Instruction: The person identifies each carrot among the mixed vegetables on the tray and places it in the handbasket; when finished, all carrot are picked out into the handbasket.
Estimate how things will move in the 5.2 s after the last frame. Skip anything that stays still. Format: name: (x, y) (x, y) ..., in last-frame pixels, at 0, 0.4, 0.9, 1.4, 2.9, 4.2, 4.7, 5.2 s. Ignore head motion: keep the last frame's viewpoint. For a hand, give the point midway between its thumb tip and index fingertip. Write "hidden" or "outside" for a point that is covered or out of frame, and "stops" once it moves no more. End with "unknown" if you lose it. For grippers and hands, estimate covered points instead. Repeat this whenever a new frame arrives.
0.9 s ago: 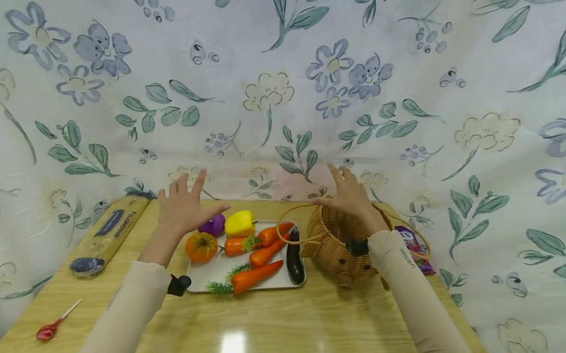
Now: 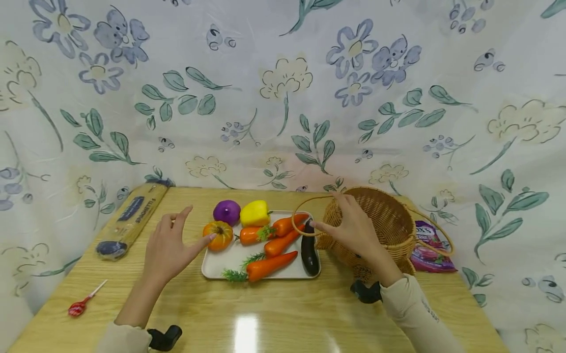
orange carrot with green leaves: (268, 267) (268, 267) (268, 267) (267, 264) (292, 263) (337, 217) (360, 204) (373, 200)
left hand: (196, 222) (195, 241) (197, 250) (204, 260) stops
right hand: (316, 207) (299, 225) (278, 249) (251, 266) (286, 267) (341, 221) (365, 207) (379, 201)

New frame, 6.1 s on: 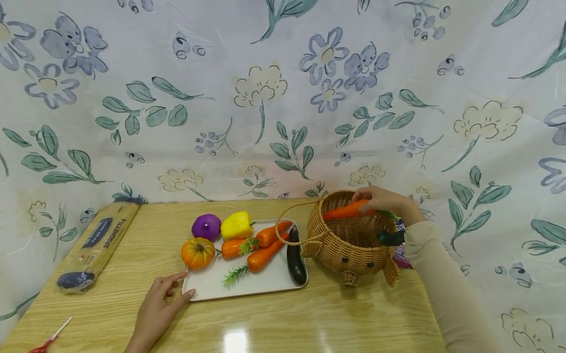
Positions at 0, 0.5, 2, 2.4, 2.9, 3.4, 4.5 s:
orange carrot with green leaves: (350, 211) (344, 215) (343, 224) (346, 230) stops
right hand: (349, 208) (340, 213) (342, 221) (337, 213) (331, 197) (309, 206) (251, 267)

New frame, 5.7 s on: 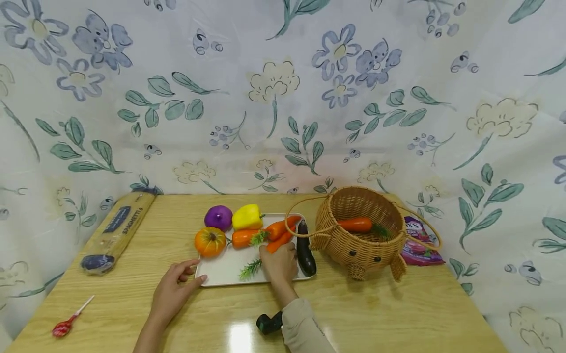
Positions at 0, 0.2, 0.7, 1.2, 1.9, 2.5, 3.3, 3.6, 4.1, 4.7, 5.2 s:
orange carrot with green leaves: (279, 241) (279, 243) (280, 245) (284, 251) (282, 253) (278, 250) (297, 238) (315, 228) (328, 219) (356, 204) (367, 204)
right hand: (269, 247) (269, 248) (272, 248) (280, 255) (280, 259) (281, 255) (304, 242) (320, 231) (334, 222) (360, 206) (371, 205)

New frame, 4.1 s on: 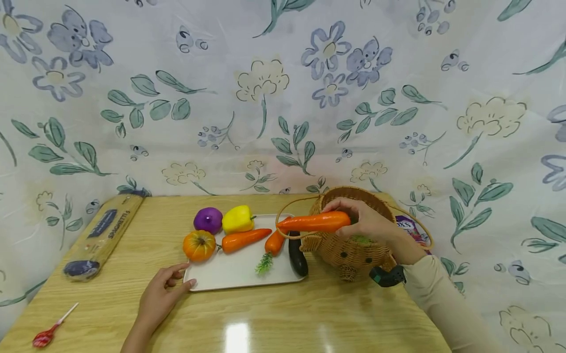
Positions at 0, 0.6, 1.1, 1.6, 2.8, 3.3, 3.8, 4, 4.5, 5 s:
orange carrot with green leaves: (317, 223) (345, 206) (356, 205) (354, 205) (341, 212) (341, 215) stops
right hand: (324, 224) (350, 207) (361, 205) (358, 203) (339, 212) (339, 215) (332, 207) (331, 204) (313, 200) (276, 241)

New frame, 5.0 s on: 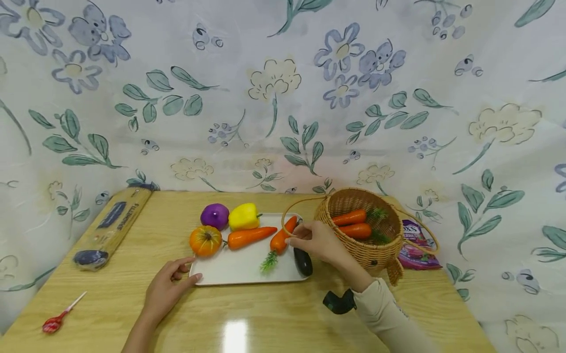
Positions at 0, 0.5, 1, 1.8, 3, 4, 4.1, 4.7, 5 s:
orange carrot with green leaves: (283, 236) (283, 236) (283, 236) (282, 230) (273, 240) (267, 243) (268, 243) (280, 240) (292, 235)
right hand: (284, 239) (267, 260) (267, 241) (268, 233) (266, 251) (271, 247) (272, 248) (288, 242) (300, 236)

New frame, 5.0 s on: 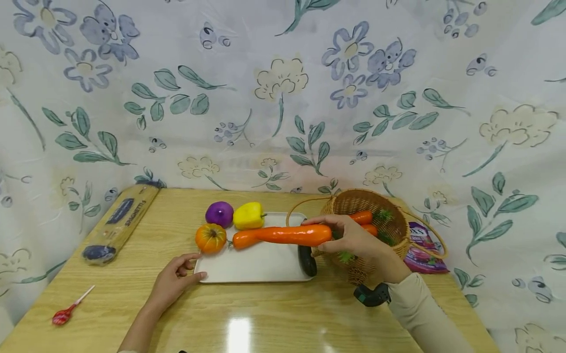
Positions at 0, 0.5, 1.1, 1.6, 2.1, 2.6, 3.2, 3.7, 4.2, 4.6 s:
orange carrot with green leaves: (297, 235) (328, 219) (357, 205) (370, 203) (365, 211) (360, 214) (358, 225) (358, 232) (356, 234) (355, 235)
right hand: (305, 236) (336, 220) (363, 205) (374, 201) (369, 208) (355, 212) (349, 222) (355, 231) (354, 237) (355, 242)

